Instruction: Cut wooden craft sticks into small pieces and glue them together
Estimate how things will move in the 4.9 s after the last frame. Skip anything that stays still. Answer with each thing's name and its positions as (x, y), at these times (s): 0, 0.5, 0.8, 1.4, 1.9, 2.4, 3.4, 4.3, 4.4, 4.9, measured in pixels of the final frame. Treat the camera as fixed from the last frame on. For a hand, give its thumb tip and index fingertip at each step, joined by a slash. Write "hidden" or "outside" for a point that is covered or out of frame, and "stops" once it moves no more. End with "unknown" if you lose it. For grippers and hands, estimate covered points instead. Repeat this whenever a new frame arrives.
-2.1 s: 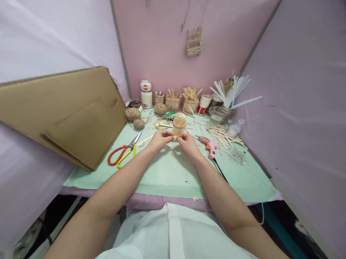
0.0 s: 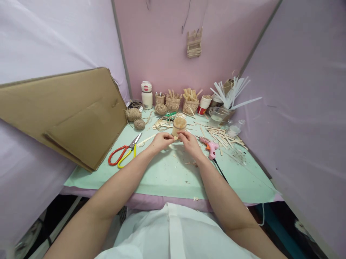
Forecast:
small craft-stick piece: (176, 137) (177, 139) (177, 139) (175, 136) (175, 138) (174, 139) (170, 129) (173, 128) stops
left hand: (175, 140)/(174, 142) (177, 141)/(176, 142) (177, 142)/(176, 143) (177, 138)/(174, 140) (176, 140)/(175, 141) (173, 140)/(173, 142) (171, 130)/(168, 131) (174, 130)/(174, 130) stops
right hand: (180, 135)/(176, 135) (179, 137)/(178, 139) (179, 137)/(179, 139) (178, 135)/(177, 132) (178, 137)/(178, 140) (176, 141)/(176, 143) (175, 134)/(187, 121) (178, 137)/(186, 123) stops

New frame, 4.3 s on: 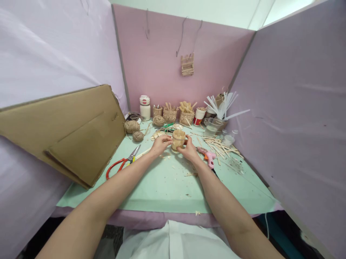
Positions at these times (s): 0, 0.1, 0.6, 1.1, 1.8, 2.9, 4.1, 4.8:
pink hot glue gun: (209, 156) (209, 156) (209, 156) (209, 156) (209, 156) (202, 156) (206, 156) (207, 156)
small craft-stick piece: (172, 140) (172, 140) (172, 140) (172, 140) (172, 140) (171, 143) (177, 151) (178, 151)
left hand: (173, 142)/(173, 142) (173, 142)/(173, 141) (172, 142)/(173, 143) (172, 142)/(173, 143) (172, 142)/(172, 143) (171, 144)/(171, 145) (173, 154)/(178, 152) (174, 154)/(178, 153)
right hand: (177, 148)/(184, 135) (177, 148)/(184, 135) (178, 149)/(183, 136) (183, 151)/(189, 138) (207, 158)/(212, 164) (195, 159)/(194, 158) (205, 157)/(200, 166) (205, 157)/(199, 164)

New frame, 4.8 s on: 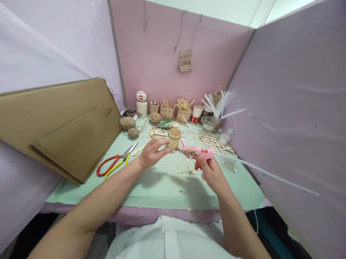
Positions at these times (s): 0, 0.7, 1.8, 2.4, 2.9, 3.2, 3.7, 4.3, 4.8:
small craft-stick piece: (172, 148) (173, 150) (164, 138) (165, 137) stops
left hand: (169, 151)/(172, 150) (170, 152)/(174, 150) (164, 139)/(164, 139) (167, 139)/(166, 140) (168, 138)/(167, 138) (168, 137)/(167, 138) (169, 137)/(168, 138) (168, 137)/(167, 138) (168, 137)/(165, 136)
right hand: (199, 154)/(193, 161) (199, 155)/(196, 166) (203, 149)/(204, 152) (170, 147)/(178, 134) (170, 144)/(176, 136) stops

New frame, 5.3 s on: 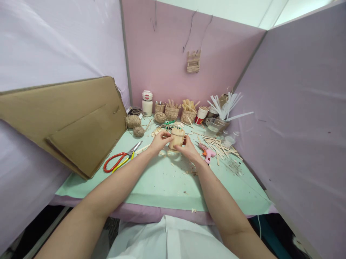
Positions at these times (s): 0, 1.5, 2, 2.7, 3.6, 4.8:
left hand: (173, 137)/(171, 135) (174, 137)/(171, 135) (165, 141)/(165, 141) (164, 146)/(164, 146) (160, 147)/(162, 147) (163, 148)/(165, 149)
right hand: (175, 146)/(180, 137) (176, 145)/(181, 136) (179, 146)/(185, 136) (179, 147)/(185, 136) (180, 149)/(187, 136) (178, 150)/(177, 149)

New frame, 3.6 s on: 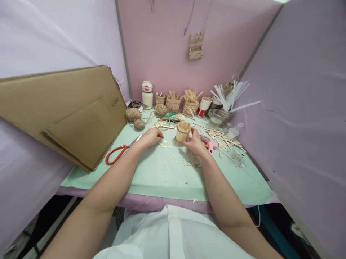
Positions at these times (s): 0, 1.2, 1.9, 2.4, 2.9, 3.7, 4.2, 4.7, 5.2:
small craft-stick piece: hidden hidden hidden hidden (164, 146) (172, 141) stops
left hand: (161, 139)/(163, 139) (164, 141)/(166, 142) (173, 139)/(173, 137) (174, 135)/(173, 137) (165, 132)/(165, 134) (172, 139)/(171, 140) stops
right hand: (182, 142)/(188, 128) (179, 142)/(178, 141) (176, 142)/(175, 144) (176, 139)/(175, 141) (168, 145)/(165, 147) (175, 139)/(175, 140) stops

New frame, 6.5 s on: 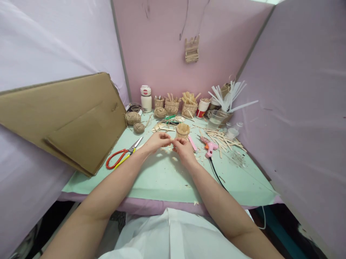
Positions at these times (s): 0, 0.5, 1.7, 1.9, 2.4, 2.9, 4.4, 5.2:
pink hot glue gun: (210, 146) (210, 146) (210, 145) (215, 138) (215, 137) (194, 142) (191, 144) (191, 144)
small craft-stick piece: (172, 140) (168, 137) stops
left hand: (174, 141)/(172, 141) (169, 135)/(168, 136) (169, 135)/(167, 135) (169, 135)/(167, 135) (169, 134)/(167, 135) (169, 135)/(168, 134) stops
right hand: (172, 140)/(173, 141) (170, 148)/(170, 149) (207, 147)/(211, 152) (214, 142)/(214, 146) (205, 141)/(208, 138) (193, 144)/(189, 146) (190, 145)/(187, 149) (190, 146)/(188, 150)

